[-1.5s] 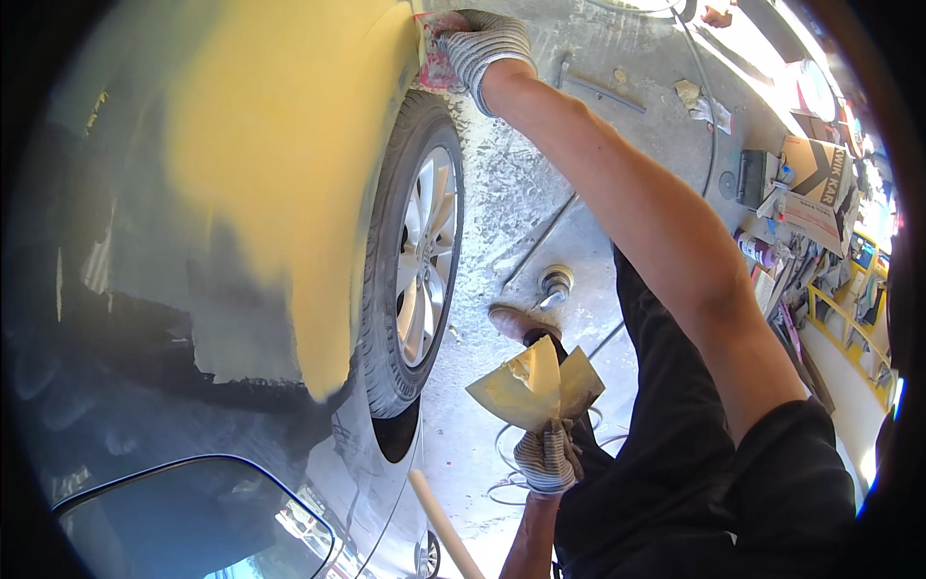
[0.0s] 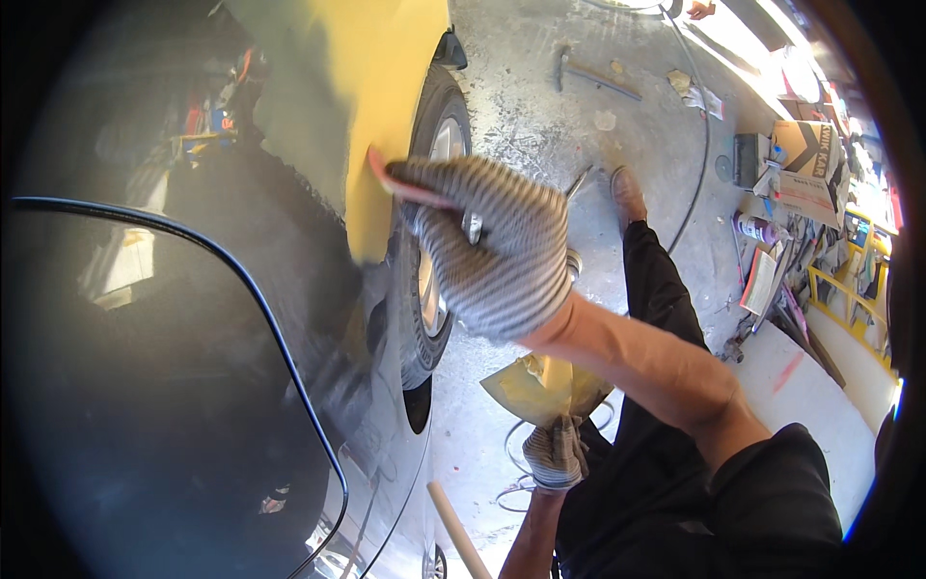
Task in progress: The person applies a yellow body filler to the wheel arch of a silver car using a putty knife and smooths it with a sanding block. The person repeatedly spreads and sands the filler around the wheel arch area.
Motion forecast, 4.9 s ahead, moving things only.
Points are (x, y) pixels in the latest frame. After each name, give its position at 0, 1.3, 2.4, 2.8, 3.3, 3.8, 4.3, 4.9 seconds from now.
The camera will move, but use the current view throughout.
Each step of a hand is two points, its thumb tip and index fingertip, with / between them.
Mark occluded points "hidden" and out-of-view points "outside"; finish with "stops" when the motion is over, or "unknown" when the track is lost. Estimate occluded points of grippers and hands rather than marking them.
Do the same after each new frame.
small red plastic spreader: (405, 185) (454, 8) (454, 5) (442, 36) (389, 154) (448, 295) (593, 182) (648, 211)
putty knife with yellow filler: (532, 391) (572, 327) (567, 358) (559, 372) (548, 386) (546, 394) (557, 322) (579, 259)
rectangular metal scraper: (589, 391) (629, 316) (622, 346) (613, 362) (600, 377) (602, 387) (637, 334) (665, 286)
left hand: (563, 417)/(575, 420) (610, 355)/(617, 360) (599, 386)/(607, 385) (588, 403)/(596, 402) (578, 414)/(584, 413) (579, 410)/(588, 412) (570, 372)/(593, 387) (596, 318)/(619, 334)
right hand: (434, 198)/(405, 171) outside outside (454, 25)/(426, 11) (422, 152)/(381, 130) (481, 299)/(452, 278) (618, 171)/(590, 144) (655, 192)/(635, 188)

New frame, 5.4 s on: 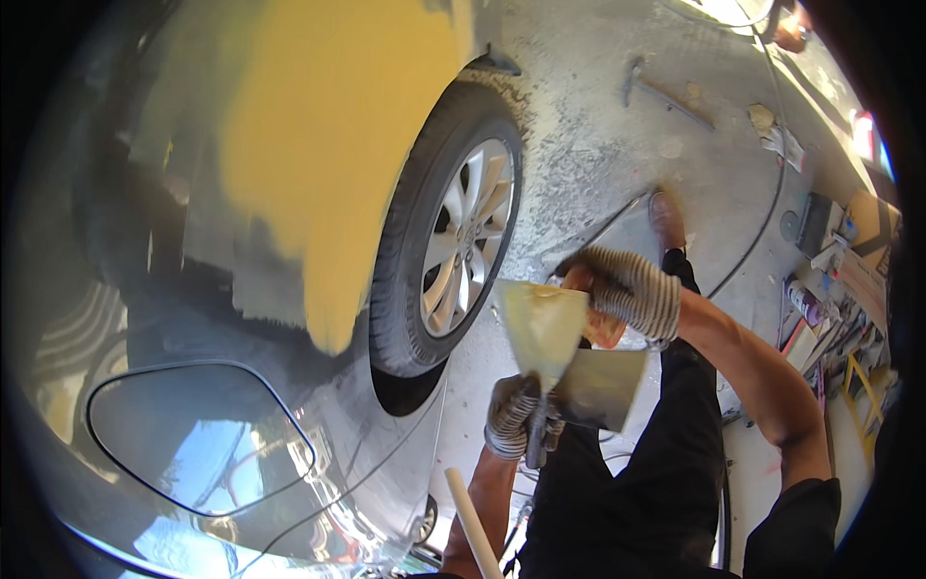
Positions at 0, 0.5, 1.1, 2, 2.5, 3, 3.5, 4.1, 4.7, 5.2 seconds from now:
small red plastic spreader: (596, 308) (497, 93) (472, 75) (396, 254) (380, 382) (536, 273) (684, 223) (692, 201) (613, 146) (580, 140)
putty knife with yellow filler: (543, 330) (541, 359) (535, 389) (509, 403) (509, 423) (519, 353) (615, 282) (596, 306) (586, 212) (551, 237)
rectangular metal scraper: (602, 388) (598, 385) (588, 417) (554, 427) (550, 434) (580, 382) (689, 319) (668, 313) (638, 194) (588, 213)
left hand: (523, 388)/(547, 407) (544, 402)/(560, 417) (536, 429)/(552, 443) (510, 437)/(526, 450) (512, 433)/(527, 439) (519, 398)/(538, 412) (621, 343)/(640, 361) (617, 354)/(636, 365) (618, 237)/(628, 237) (579, 251)/(592, 251)
right hand: (581, 298)/(565, 273) (499, 77)/(491, 71) (464, 57)/(464, 54) (405, 255)/(394, 234) (407, 371)/(381, 361) (559, 270)/(538, 245) (695, 211)/(669, 209) (704, 180)/(692, 168) (615, 136)/(608, 132) (581, 130)/(571, 130)

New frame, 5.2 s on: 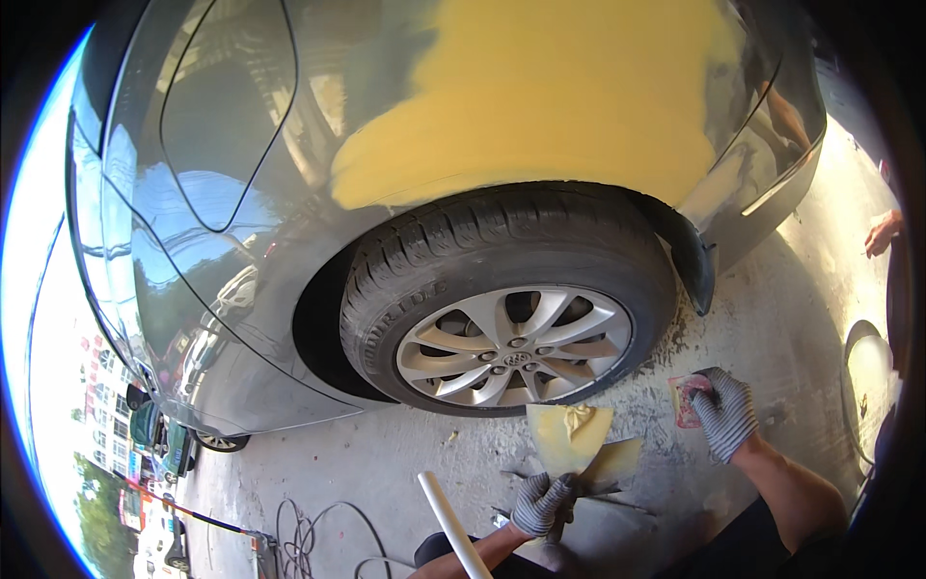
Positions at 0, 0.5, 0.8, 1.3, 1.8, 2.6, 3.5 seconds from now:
small red plastic spreader: (687, 400) (630, 384) (629, 381) (641, 378) (648, 373) (622, 416) (600, 465)
putty knife with yellow filler: (567, 439) (533, 420) (544, 420) (561, 419) (560, 416) (537, 403) (548, 404)
rectangular metal scraper: (613, 462) (586, 440) (595, 445) (607, 443) (611, 437) (597, 407) (638, 363)
left hand: (567, 476)/(573, 490) (544, 462)/(555, 472) (554, 461)/(562, 470) (571, 458)/(574, 470) (570, 452)/(578, 467) (554, 444)/(573, 454) (564, 445)/(579, 456)
right hand: (698, 393)/(692, 384) (639, 382)/(639, 375) (639, 378)/(633, 371) (646, 372)/(642, 365) (656, 366)/(661, 362) (616, 404)/(611, 395) (652, 361)/(644, 361)

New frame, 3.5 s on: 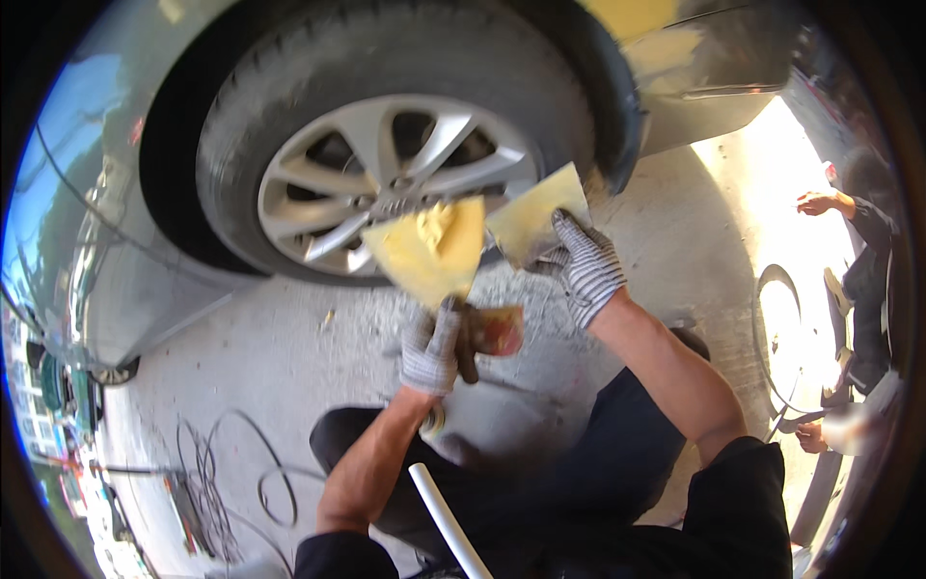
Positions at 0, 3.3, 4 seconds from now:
putty knife with yellow filler: (430, 252) (624, 274) (624, 277)
rectangular metal scraper: (538, 216) (608, 15) (601, 9)
left hand: (451, 302)/(470, 320) (598, 283)/(597, 291) (595, 281)/(594, 289)
right hand: (557, 213)/(545, 216) (582, 42)/(599, 10) (574, 36)/(589, 5)

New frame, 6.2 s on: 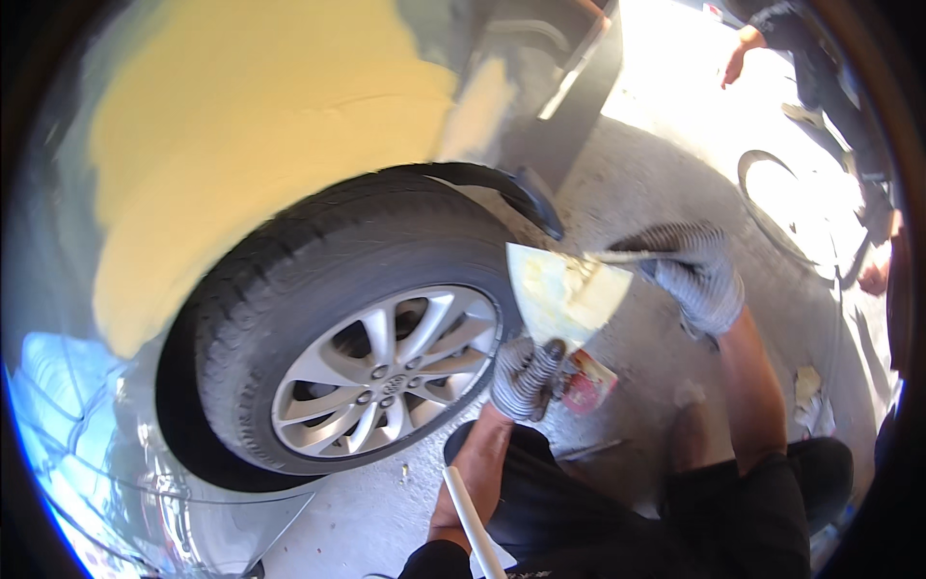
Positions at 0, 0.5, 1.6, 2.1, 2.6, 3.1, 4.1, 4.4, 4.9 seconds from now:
putty knife with yellow filler: (564, 295) (514, 295) (595, 275) (598, 277) (601, 278) (601, 280) (590, 285) stops
rectangular metal scraper: (625, 258) (607, 215) (391, 179) (403, 177) (423, 176) (459, 174) (377, 190) (392, 187) (417, 184)
left hand: (558, 342)/(567, 364) (521, 340)/(543, 357) (589, 353)/(591, 340) (587, 354)/(591, 339) (585, 355)/(591, 340) (585, 354)/(590, 338) (588, 359)/(593, 347) stops
right hand: (644, 265)/(627, 250) (631, 224)/(624, 217) (407, 151)/(403, 152) (419, 146)/(408, 151) (441, 142)/(430, 142) (479, 151)/(469, 149) (396, 169)/(391, 172) (412, 163)/(404, 169) (441, 157)/(425, 162)

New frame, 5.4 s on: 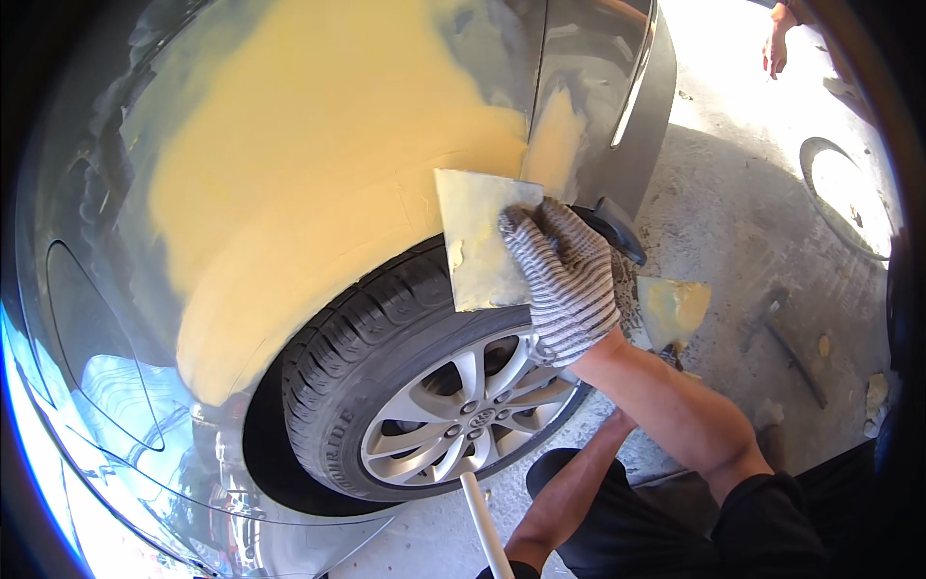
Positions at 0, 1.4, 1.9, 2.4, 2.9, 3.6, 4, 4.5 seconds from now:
putty knife with yellow filler: (673, 311) (670, 313) (666, 313) (638, 305) (620, 305) (626, 308) (632, 312) (663, 291)
rectangular metal scraper: (489, 239) (487, 232) (514, 234) (695, 232) (691, 313) (697, 295) (659, 251) (469, 240)
left hand: (671, 384)/(677, 377) (672, 377)/(677, 376) (666, 369)/(671, 370) (651, 351)/(655, 354) (634, 345)/(646, 357) (639, 355)/(646, 353) (643, 351)/(652, 360) (651, 358)/(658, 350)
right hand: (513, 223)/(502, 221) (510, 208)/(495, 213) (541, 210)/(525, 209) (718, 221)/(708, 207) (706, 298)/(703, 291) (719, 297)/(718, 289) (679, 254)/(675, 239) (498, 228)/(489, 218)

